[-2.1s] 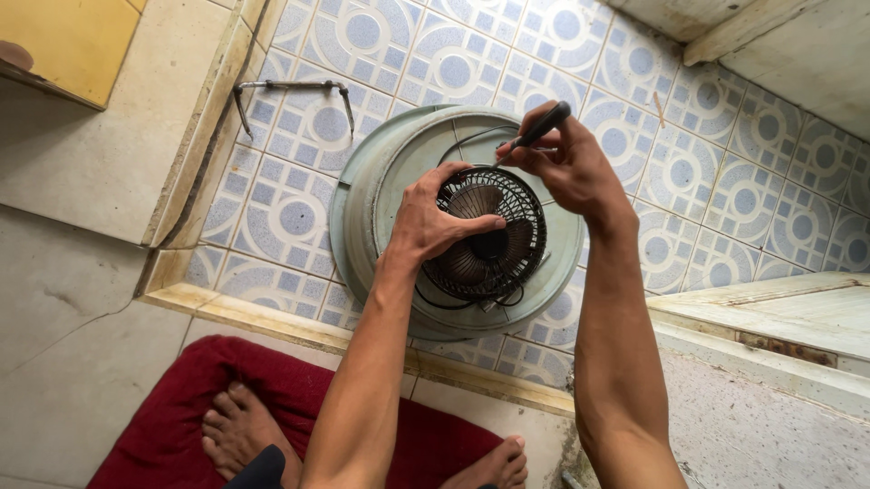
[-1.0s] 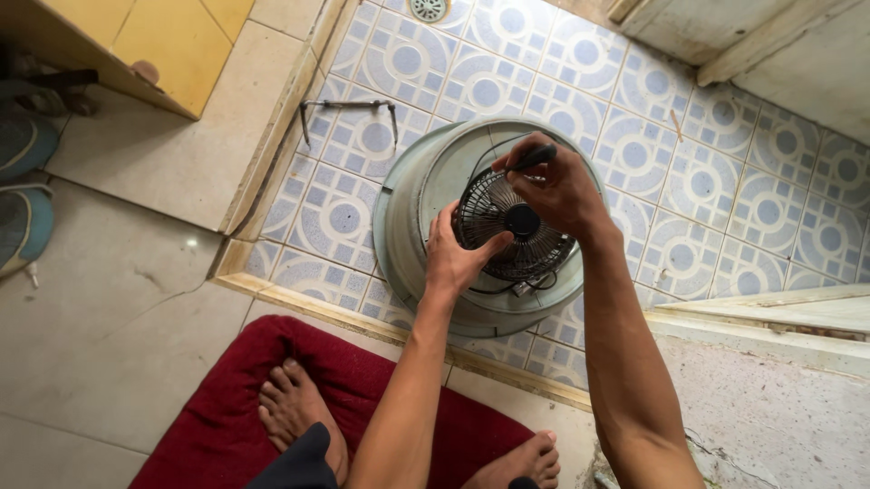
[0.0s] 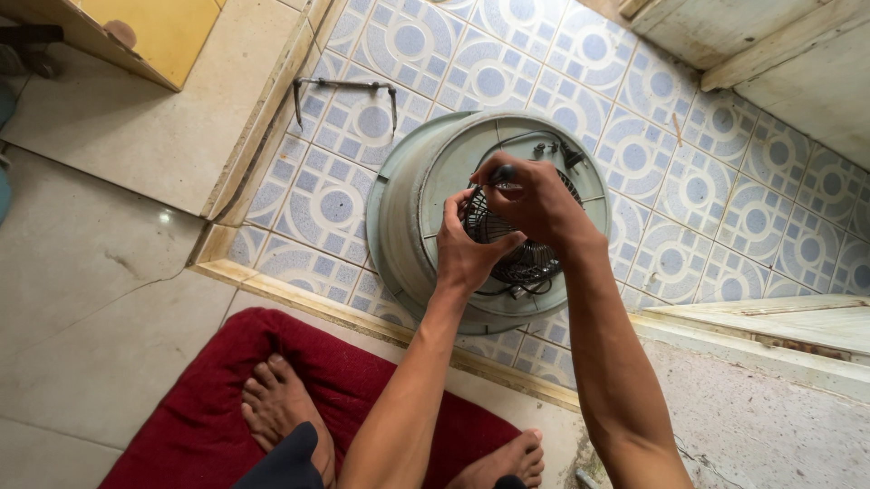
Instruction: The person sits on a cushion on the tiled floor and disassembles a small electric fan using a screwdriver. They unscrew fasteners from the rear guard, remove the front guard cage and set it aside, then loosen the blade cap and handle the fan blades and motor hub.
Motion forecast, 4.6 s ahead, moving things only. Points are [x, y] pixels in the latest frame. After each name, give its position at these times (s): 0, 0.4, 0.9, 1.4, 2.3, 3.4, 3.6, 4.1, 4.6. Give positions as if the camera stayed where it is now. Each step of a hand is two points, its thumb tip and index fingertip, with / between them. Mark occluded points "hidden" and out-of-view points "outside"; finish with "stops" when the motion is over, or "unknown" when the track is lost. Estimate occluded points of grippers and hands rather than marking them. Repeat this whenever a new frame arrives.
black-handled screwdriver: [500, 175] [483, 159] [486, 144] [632, 174] [594, 210] hidden hidden hidden hidden
round wire front fan guard: [514, 228] [515, 231] [523, 231] [521, 222] [516, 217] [556, 110] [528, 100] [389, 77] [350, 110]
left hand: [522, 238]/[471, 191] [521, 235]/[476, 185] [526, 235]/[479, 181] [507, 221]/[490, 173] [507, 210]/[483, 190] [528, 73]/[546, 42] [485, 69]/[495, 12] [334, 36]/[325, 39] [309, 94]/[289, 91]
right hand: [487, 190]/[481, 180] [479, 172]/[475, 167] [483, 169]/[482, 152] [623, 183]/[633, 170] [583, 224]/[579, 231] [611, 188]/[691, 110] [591, 119]/[601, 84] [422, 77]/[461, 65] [349, 103]/[399, 81]

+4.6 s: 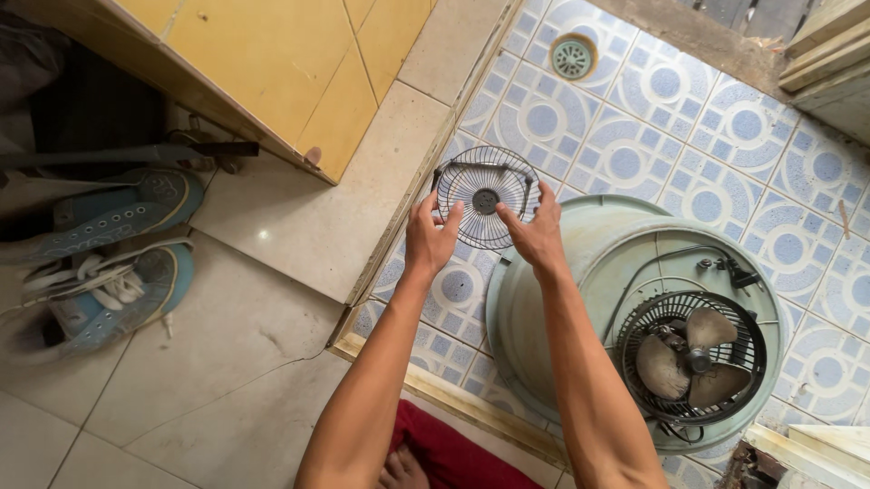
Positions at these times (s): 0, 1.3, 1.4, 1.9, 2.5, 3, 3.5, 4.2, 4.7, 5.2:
round wire front fan guard: [485, 198] [481, 219] stops
three-bladed fan propeller: [697, 361] [697, 361] [697, 361] [693, 363] [686, 340] [701, 338] [696, 333] [688, 326] [704, 330] [701, 333]
black fan body with rear guard and motor: [691, 357] [691, 357] [691, 357] [676, 351] [671, 327] [683, 325] [697, 332] [687, 325] [699, 326] [701, 328]
left hand: [463, 201]/[436, 188] [713, 320]/[730, 262] [733, 338]/[758, 293] [676, 320]/[678, 276] [631, 309]/[619, 274] [649, 308]/[643, 279] [668, 353]/[654, 285] [676, 344]/[643, 275] [691, 348]/[664, 296] [698, 354]/[654, 302]
right hand: [496, 205]/[544, 178] [738, 304]/[807, 252] [770, 333]/[827, 284] [718, 391]/[736, 359] [723, 354]/[723, 342] [710, 376]/[712, 336] [706, 355]/[713, 326] [694, 351]/[703, 323] [706, 355]/[713, 330] [706, 358]/[711, 329]

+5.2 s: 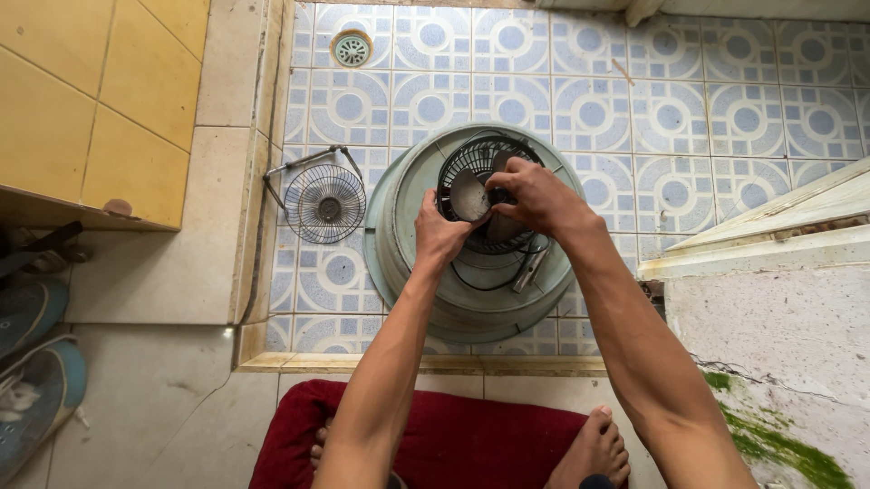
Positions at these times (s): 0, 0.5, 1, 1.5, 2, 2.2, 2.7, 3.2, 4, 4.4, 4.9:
three-bladed fan propeller: [493, 198] [495, 193] [495, 193] [498, 193] [496, 191] [494, 190] [495, 190] [494, 193] [496, 191] [566, 93] [536, 165]
left hand: [491, 213]/[451, 193] [487, 217]/[448, 186] [489, 213]/[454, 184] [495, 212]/[455, 186] [495, 208]/[447, 184] [497, 206]/[446, 183] [497, 204]/[453, 186] [497, 206]/[454, 186] [494, 207]/[456, 189] [492, 202]/[453, 190] [485, 180]/[451, 132]
right hand: [496, 213]/[487, 188] [497, 216]/[487, 183] [496, 208]/[490, 182] [499, 213]/[486, 177] [499, 205]/[494, 187] [497, 203]/[494, 188] [498, 204]/[497, 187] [499, 204]/[496, 185] [499, 207]/[493, 183] [574, 123]/[570, 86] [534, 172]/[527, 130]

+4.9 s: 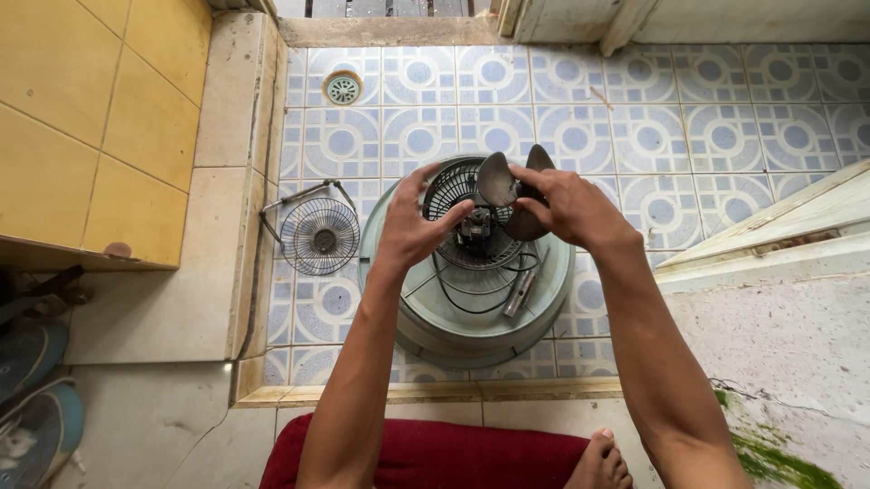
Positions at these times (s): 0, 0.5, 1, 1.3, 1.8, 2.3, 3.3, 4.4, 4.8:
black-handled screwdriver: hidden hidden hidden hidden hidden hidden hidden [547, 210] [546, 152]
three-bladed fan propeller: [521, 192] [475, 177] [379, 175] [322, 206] [329, 226] [317, 230] stops
left hand: [469, 210]/[435, 166] [432, 189]/[417, 158] [336, 195]/[312, 173] [284, 227]/[254, 207] [286, 232]/[245, 219] [315, 199]/[313, 190] [480, 204]/[464, 182] [486, 213]/[475, 190] [536, 197]/[547, 199]
right hand: [515, 201]/[505, 162] [494, 190]/[497, 152] [384, 184]/[382, 156] [313, 218]/[312, 182] [312, 234]/[312, 195] [324, 200]/[318, 179] [543, 208]/[548, 190] [545, 217]/[550, 214] [541, 167]/[545, 157]

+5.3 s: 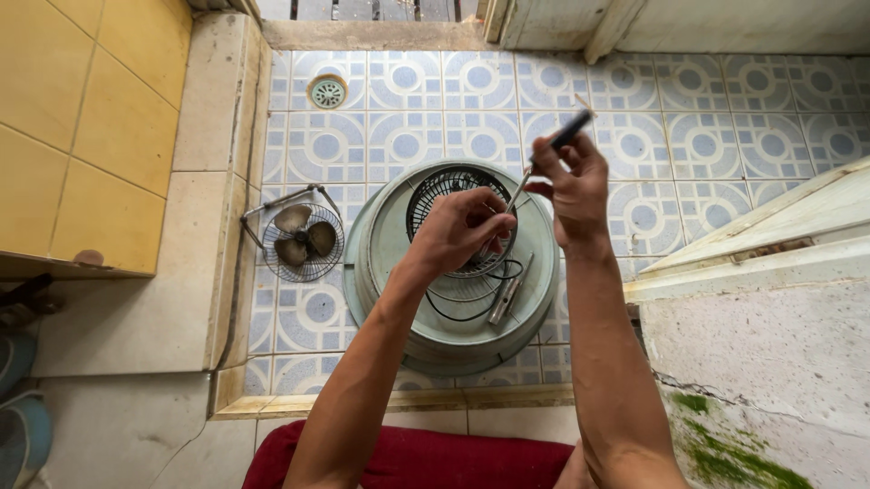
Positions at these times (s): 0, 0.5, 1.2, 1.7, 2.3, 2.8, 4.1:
black-handled screwdriver: [546, 153] [512, 169] [503, 168] [481, 170] [530, 166] [495, 175] [491, 203]
left hand: [507, 222]/[503, 224] [457, 163]/[457, 160] [465, 162]/[462, 164] [453, 165]/[440, 160] [486, 162]/[488, 141] [456, 184]/[447, 179] [458, 252]/[461, 215]
right hand: [537, 144]/[543, 144] [532, 166]/[534, 155] [526, 173]/[526, 163] [499, 174]/[505, 164] [538, 167]/[548, 155] [486, 179]/[490, 166] [481, 210]/[485, 204]

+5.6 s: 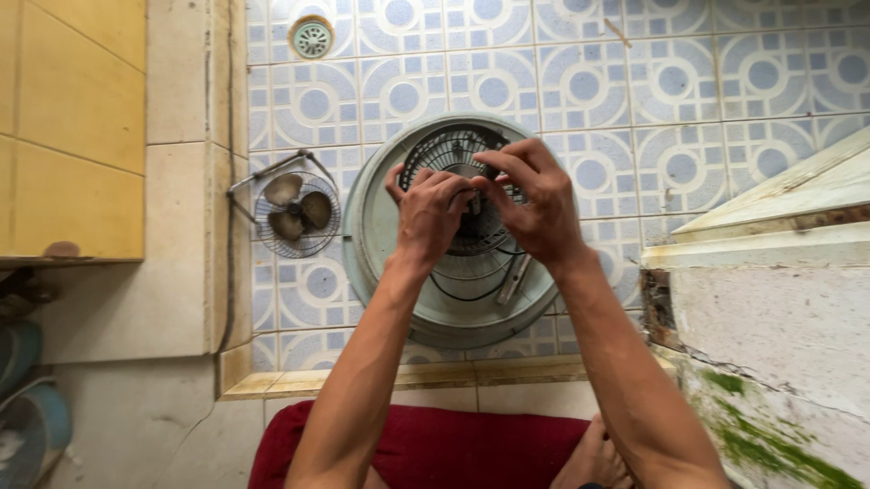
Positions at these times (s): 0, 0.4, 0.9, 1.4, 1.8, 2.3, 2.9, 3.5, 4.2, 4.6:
black-handled screwdriver: [489, 170] [489, 168] [487, 172] [491, 165] [497, 163] [493, 167] [481, 174] [469, 174] [479, 178] [473, 173]
left hand: [469, 190]/[471, 187] [466, 191]/[468, 184] [466, 189]/[470, 187] [467, 189]/[472, 188] [471, 190]/[473, 186] [472, 194]/[468, 183] [468, 226]/[456, 184] [468, 224]/[453, 187] [479, 222]/[460, 182] [476, 219]/[460, 188]
right hand: [478, 179]/[476, 150] [477, 177]/[476, 155] [479, 178]/[478, 154] [490, 169]/[488, 147] [491, 166]/[490, 146] [482, 174]/[485, 149] [484, 173]/[482, 152] [490, 163]/[483, 139] [503, 174]/[497, 153] [486, 175]/[478, 155]

